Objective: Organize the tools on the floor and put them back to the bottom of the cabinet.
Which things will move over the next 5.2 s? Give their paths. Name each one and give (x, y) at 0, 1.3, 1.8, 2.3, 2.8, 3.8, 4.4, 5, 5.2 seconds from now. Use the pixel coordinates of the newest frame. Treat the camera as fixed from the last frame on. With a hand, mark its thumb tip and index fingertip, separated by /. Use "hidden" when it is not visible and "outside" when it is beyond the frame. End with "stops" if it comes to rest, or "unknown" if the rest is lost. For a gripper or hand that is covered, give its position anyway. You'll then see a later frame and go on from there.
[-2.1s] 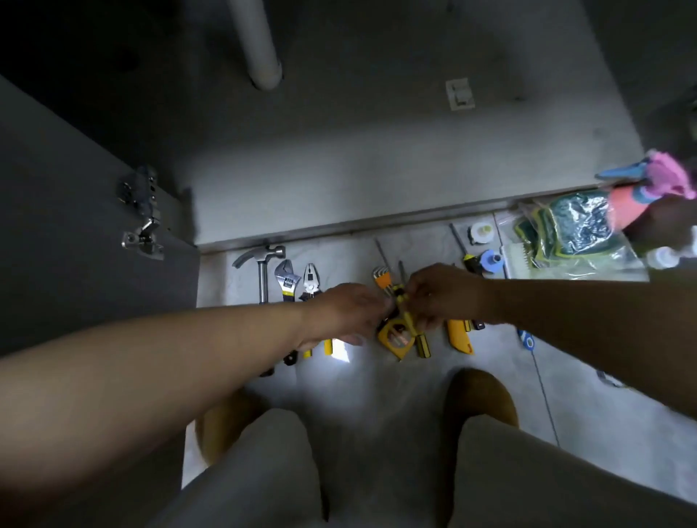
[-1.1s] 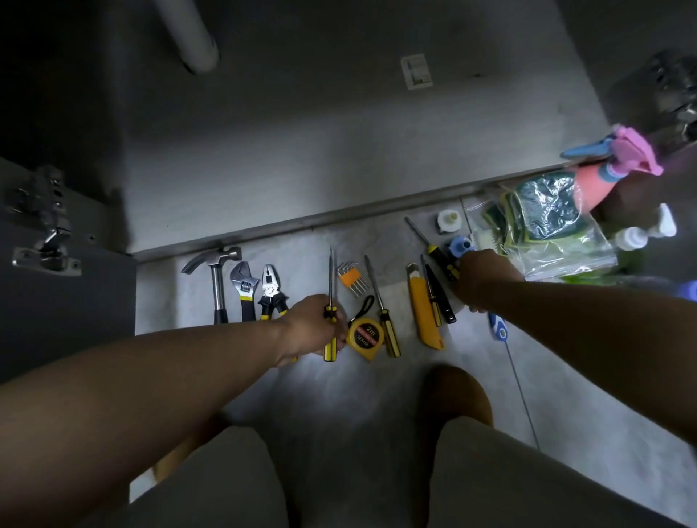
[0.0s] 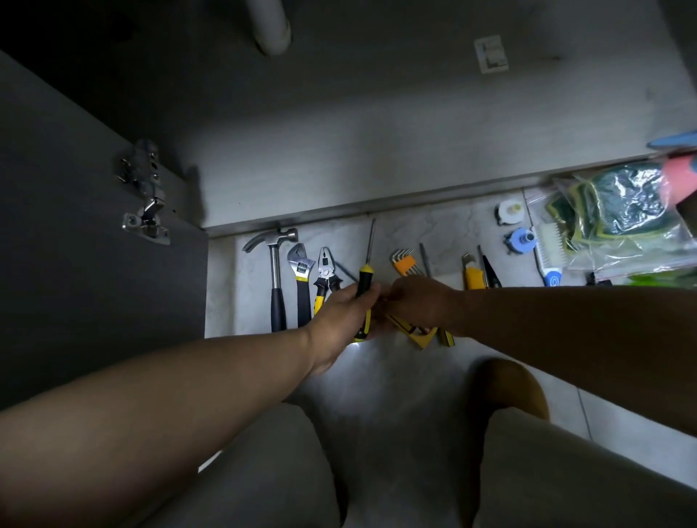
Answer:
long yellow striped screwdriver: (348, 274) (369, 308) (361, 284) (375, 272) (370, 261) stops
screwdriver with black and yellow dotted grip: (365, 281) (353, 278) (356, 265) (364, 253) (369, 266) stops
long yellow striped screwdriver: (429, 273) (429, 273) (434, 292) (443, 264) (508, 235) (446, 283) (440, 276) (418, 268) (418, 268)
small yellow striped screwdriver: (492, 287) (492, 287) (492, 287) (492, 287) hidden hidden hidden (418, 286) (413, 284)
yellow tape measure: (420, 334) (420, 334) (420, 334) (427, 310) (470, 275) (480, 279) stops
hex key set in orange holder: (405, 263) (405, 263) (405, 263) (405, 263) (417, 257) (440, 255) stops
yellow utility knife: (474, 278) (474, 278) (474, 278) (474, 278) (520, 240) (529, 255) stops
black voltage tester pen: (490, 275) (490, 275) (490, 275) (490, 275) (558, 272) (541, 268) stops
left hand: (376, 284)/(391, 293) (363, 320)/(371, 279) (374, 323)/(382, 285) (386, 313)/(389, 283) (413, 299)/(418, 279) (416, 292)/(405, 282) (410, 325)/(416, 290) (399, 316)/(398, 286) (396, 317)/(395, 286)
right hand: (375, 297)/(394, 318) (376, 303)/(377, 297) (429, 355)/(420, 298) (417, 332)/(435, 287) (468, 300)/(488, 261) (534, 283)/(540, 273) (500, 281)/(522, 283) (408, 307)/(415, 300) (410, 303)/(416, 297)

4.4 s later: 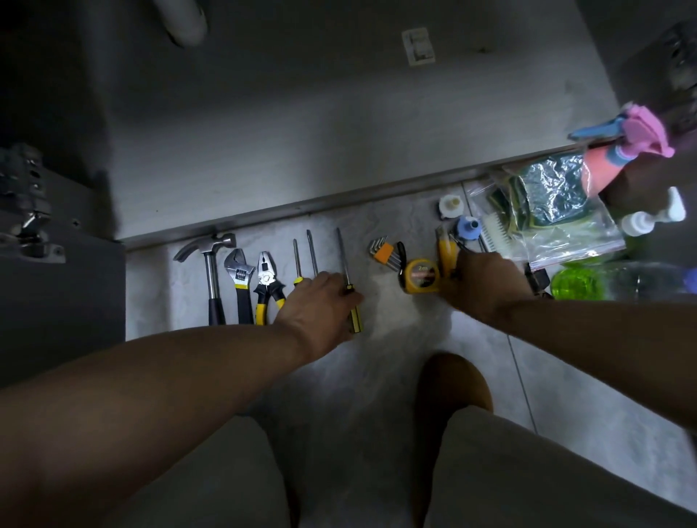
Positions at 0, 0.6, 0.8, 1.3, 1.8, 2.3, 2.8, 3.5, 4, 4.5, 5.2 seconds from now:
long yellow striped screwdriver: (348, 284) (315, 281) stops
yellow tape measure: (421, 275) (421, 275) (421, 275) (413, 281) (362, 257) (349, 223) (351, 217) stops
hex key set in orange holder: (384, 253) (384, 253) (384, 253) (384, 253) (390, 254) (396, 256) (395, 227) (392, 220) stops
yellow utility knife: (448, 259) (448, 259) (448, 259) (448, 259) (448, 259) (448, 259) (448, 259) (458, 266) (385, 308) (382, 306) (393, 291)
black voltage tester pen: (476, 262) (476, 262) (476, 262) (476, 262) (476, 262) (476, 262) (476, 262) (476, 262) (476, 262) (464, 277) (423, 285)
left hand: (355, 327)/(361, 290) (343, 319)/(342, 287) (340, 320)/(339, 287) (333, 319)/(340, 283) (358, 260)/(355, 259) (351, 242)/(348, 235) (347, 246)/(341, 221) (366, 281)/(376, 274) (347, 335)/(393, 292) (358, 333)/(385, 286) (376, 305)/(379, 253)
right hand: (440, 276)/(461, 277) (353, 309)/(361, 300) (355, 304)/(362, 297) (420, 298)/(408, 249) (356, 280)/(369, 238) (405, 288)/(381, 250) (392, 238)/(406, 218) (439, 291)/(466, 280) (384, 319)/(395, 314) (471, 282)/(478, 275) (422, 289)/(433, 283)

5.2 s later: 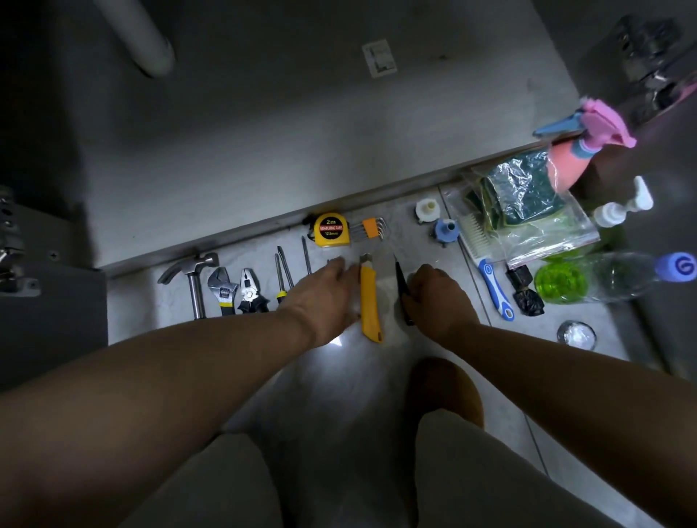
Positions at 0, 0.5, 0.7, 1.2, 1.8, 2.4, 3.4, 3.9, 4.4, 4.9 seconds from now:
claw hammer with black handle: (199, 308) (199, 308) (199, 308) (199, 308) (203, 324) (222, 314) (287, 238) (272, 231) (272, 56) (38, 76)
adjustable wrench: (227, 306) (227, 306) (227, 306) (227, 306) (227, 306) (227, 306) (234, 320) (222, 327) (103, 96) outside
long yellow striped screwdriver: (290, 280) (290, 280) (289, 300) (299, 300) stops
long yellow striped screwdriver: (308, 267) (308, 267) (295, 297) (312, 292) stops
black voltage tester pen: (404, 291) (402, 286) (399, 275) (404, 311) stops
left hand: (358, 313)/(359, 262) (294, 361)/(311, 316) (296, 353)/(315, 313) (230, 321)/(240, 291) (185, 362)/(188, 347) (220, 364)/(227, 360) (230, 345)/(219, 338) (215, 350)/(219, 353) (29, 145)/(61, 145) unknown
right hand: (404, 295)/(414, 287) (371, 345)/(356, 303) (375, 339)/(364, 298) (373, 323)/(357, 301) (234, 332)/(254, 304) (288, 346)/(293, 337) (254, 265)/(255, 275) (237, 251)/(236, 265) outside/(121, 16) unknown

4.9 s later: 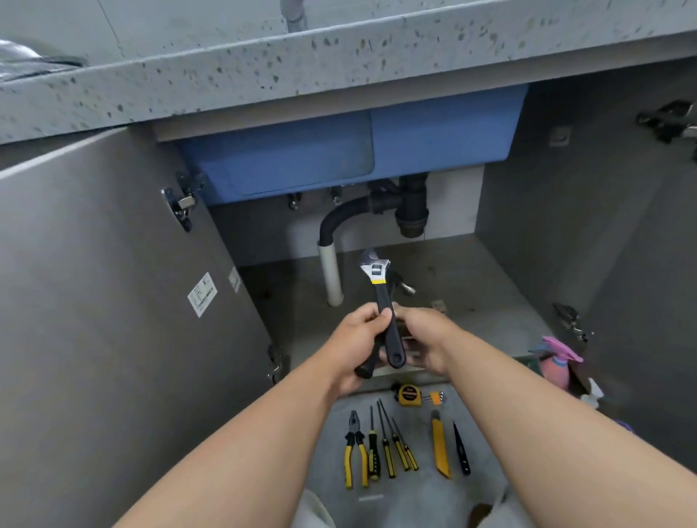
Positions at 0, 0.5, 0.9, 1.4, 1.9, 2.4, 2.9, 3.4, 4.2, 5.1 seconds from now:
claw hammer with black handle: (382, 320) (350, 323) (313, 334) (305, 335) (302, 343) (302, 337) (300, 343) stops
adjustable wrench: (386, 308) (404, 329) (389, 345) (368, 339) (361, 348) (361, 350) (353, 337) (341, 353) (319, 341) (318, 340)
left hand: (389, 310)/(395, 320) (363, 329)/(356, 317) (317, 335)/(317, 345) (307, 338)/(309, 340) (302, 360)/(301, 340) (299, 353)/(301, 332) (336, 330)/(346, 345) (338, 359)/(342, 353) (323, 353)/(320, 345) (369, 407)/(364, 402)
right hand: (387, 300)/(378, 319) (397, 327)/(391, 334) (389, 349)/(380, 348) (368, 338)/(361, 338) (359, 345)/(352, 346) (359, 349)/(352, 348) (350, 336)/(347, 339) (363, 361)/(363, 370) (370, 374)/(369, 382) (381, 380)/(382, 390)

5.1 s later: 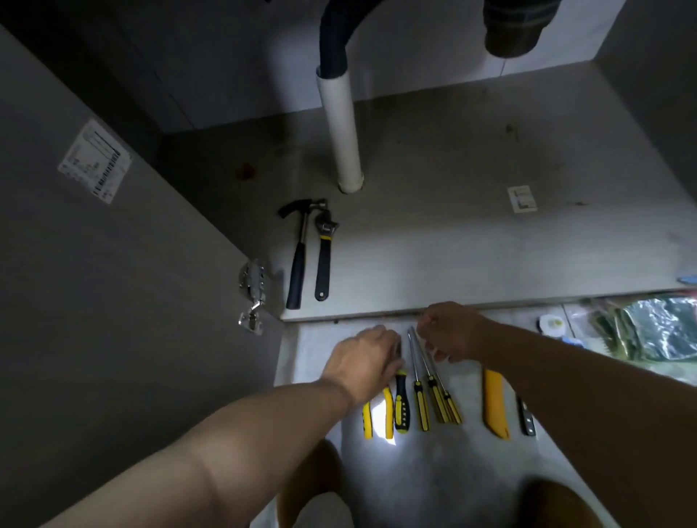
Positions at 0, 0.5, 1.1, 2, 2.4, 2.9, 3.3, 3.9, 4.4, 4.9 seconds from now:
yellow-handled pliers: (378, 401) (377, 383) (374, 379) (404, 346) (351, 255) (350, 261) (345, 254) (345, 242) stops
screwdriver with black and yellow dotted grip: (401, 388) (401, 388) (401, 388) (435, 335) (408, 253) (389, 259) (382, 258) (369, 246) stops
left hand: (402, 356)/(394, 347) (393, 399)/(365, 384) (355, 390)/(367, 394) (423, 374)/(420, 362) (370, 269)/(342, 255) (375, 297)/(349, 252) (362, 292)/(356, 255) (355, 278)/(355, 244) (390, 343)/(405, 318) (423, 411)/(416, 408)
right hand: (426, 325)/(424, 335) (425, 350)/(425, 353) (424, 393)/(426, 396) (436, 364)/(436, 375) (399, 269)/(411, 281) (384, 278)/(392, 285) (384, 276)/(394, 276) (370, 275)/(380, 262) (418, 324)/(422, 336) (432, 393)/(446, 392)

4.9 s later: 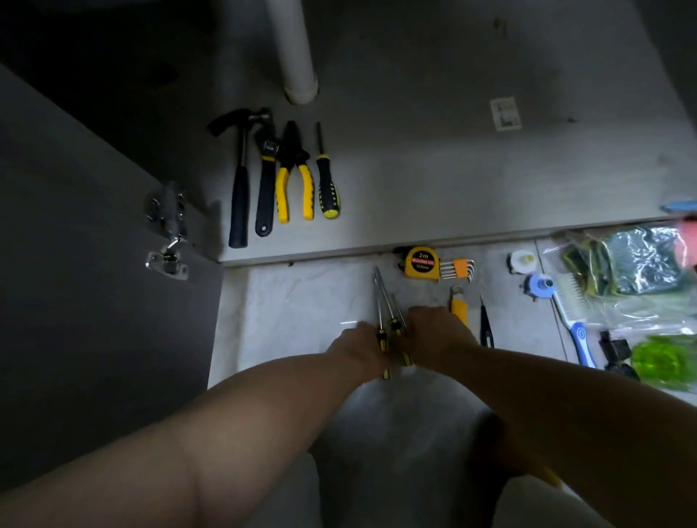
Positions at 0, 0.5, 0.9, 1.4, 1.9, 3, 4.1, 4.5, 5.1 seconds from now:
long yellow striped screwdriver: (381, 329) (368, 325) (345, 322) (373, 323) (356, 162) (344, 159) stops
long yellow striped screwdriver: (394, 320) (385, 327) (377, 331) (396, 351) (421, 189) (372, 159) (362, 160) stops
small yellow striped screwdriver: (395, 337) (395, 337) (395, 337) (395, 337) (395, 337) (395, 337) (395, 337) (418, 313) (449, 281)
yellow utility knife: (460, 311) (460, 311) (460, 311) (460, 311) (460, 311) (460, 311) (460, 311) (460, 311) (447, 344)
left hand: (385, 355)/(379, 353) (365, 355)/(363, 345) (341, 355)/(341, 346) (369, 361)/(377, 344) (366, 187)/(359, 201) (338, 197)/(353, 168) (410, 326)/(431, 307) (408, 355)/(404, 349) (421, 315)/(429, 302)
right hand: (395, 337)/(410, 335) (401, 345)/(410, 340) (390, 337)/(392, 329) (400, 360)/(416, 356) (421, 213)/(431, 222) (370, 195)/(378, 170) (468, 317)/(473, 324) (461, 330)/(484, 334) (431, 348)/(440, 352)

